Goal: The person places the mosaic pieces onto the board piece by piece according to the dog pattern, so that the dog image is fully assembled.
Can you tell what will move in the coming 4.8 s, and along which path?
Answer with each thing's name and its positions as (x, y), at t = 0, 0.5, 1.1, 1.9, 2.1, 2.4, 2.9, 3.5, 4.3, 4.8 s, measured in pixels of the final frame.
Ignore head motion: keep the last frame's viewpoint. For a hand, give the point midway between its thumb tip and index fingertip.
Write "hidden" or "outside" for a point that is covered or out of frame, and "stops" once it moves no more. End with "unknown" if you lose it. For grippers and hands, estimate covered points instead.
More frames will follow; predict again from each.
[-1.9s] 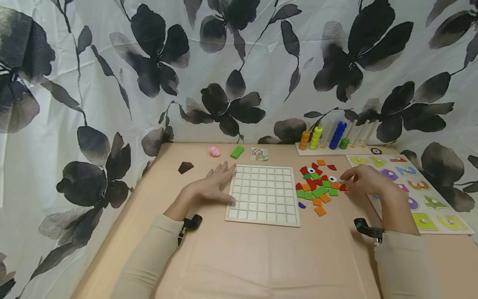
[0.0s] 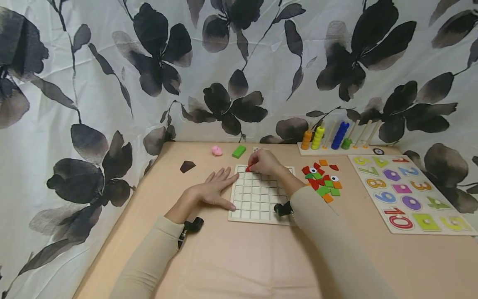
orange square mosaic tile: (323, 162) (323, 162) (323, 162) (323, 163) (310, 156) (273, 161) (256, 170) stops
right hand: (248, 168) (252, 166) (317, 155) (320, 163) (307, 158) (271, 162) (253, 173) (254, 172) (319, 156) (333, 168)

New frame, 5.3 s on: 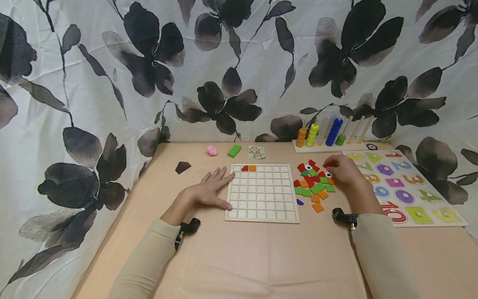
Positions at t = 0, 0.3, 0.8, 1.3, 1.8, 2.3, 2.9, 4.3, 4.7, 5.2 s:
red angled mosaic tile: (326, 165) (327, 165) (285, 154) (260, 168) stops
red angled mosaic tile: (316, 169) (316, 169) (316, 169) (316, 169) (316, 169) (316, 169) (316, 169) (274, 158) (239, 170) (236, 174)
right hand: (326, 166) (328, 167) (283, 156) (258, 168) (257, 169) (260, 167) (312, 157) (274, 157) (238, 168) (235, 174)

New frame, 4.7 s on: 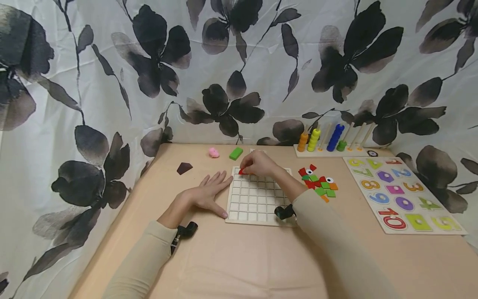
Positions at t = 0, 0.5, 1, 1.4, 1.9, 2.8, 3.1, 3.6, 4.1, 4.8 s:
white eye mosaic tile: (309, 172) (309, 172) (309, 172) (309, 172) (309, 172) (304, 168) (284, 165) (250, 173) (245, 177) (246, 178)
right hand: (240, 170) (236, 176) (240, 172) (288, 165) (308, 170) (303, 165) (283, 163) (249, 171) (244, 177) (250, 170)

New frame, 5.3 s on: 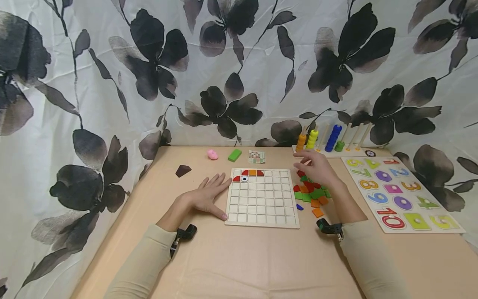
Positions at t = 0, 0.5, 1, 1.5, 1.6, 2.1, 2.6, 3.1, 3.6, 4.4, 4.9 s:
red triangular mosaic tile: (301, 174) (301, 174) (301, 174) (304, 172) (304, 172) (265, 174) (253, 178) stops
right hand: (292, 161) (312, 171) (302, 171) (304, 171) (305, 172) (266, 172) (250, 180) (251, 179) (286, 161) (311, 170) (303, 163)

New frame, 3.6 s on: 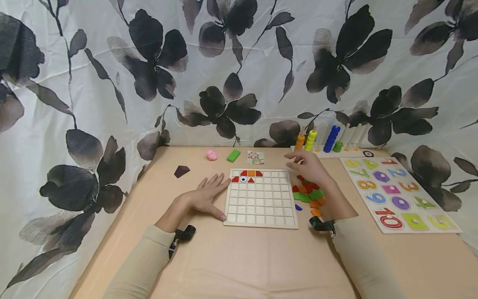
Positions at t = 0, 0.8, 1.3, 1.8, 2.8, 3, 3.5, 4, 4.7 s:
red angled mosaic tile: (310, 169) (310, 170) (301, 164) (266, 167) (304, 177) (313, 179) stops
white eye mosaic tile: (328, 181) (328, 181) (328, 181) (328, 181) hidden hidden (326, 179) (266, 173) (259, 179)
right hand: (285, 161) (309, 171) (301, 164) (263, 166) (301, 175) (321, 176) (323, 178) (265, 173) (257, 179)

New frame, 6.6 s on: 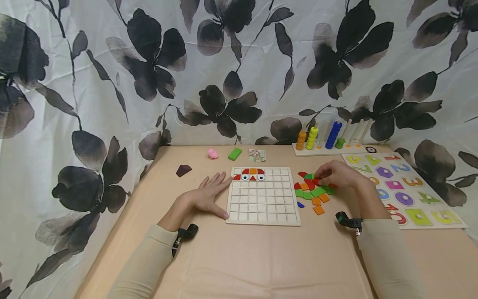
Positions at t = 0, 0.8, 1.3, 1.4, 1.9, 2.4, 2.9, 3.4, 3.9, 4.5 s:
red angled mosaic tile: (316, 180) (279, 174) (269, 175) (270, 176) (270, 174) (270, 174) (270, 174) (270, 174) hidden hidden
green square mosaic tile: (330, 191) (330, 191) (330, 191) (330, 191) (330, 191) (330, 185) (331, 186) (276, 168) (241, 179) (238, 182)
right hand: (317, 181) (279, 173) (266, 175) (266, 176) (299, 171) (329, 187) (330, 188) (275, 168) (239, 178) (236, 181)

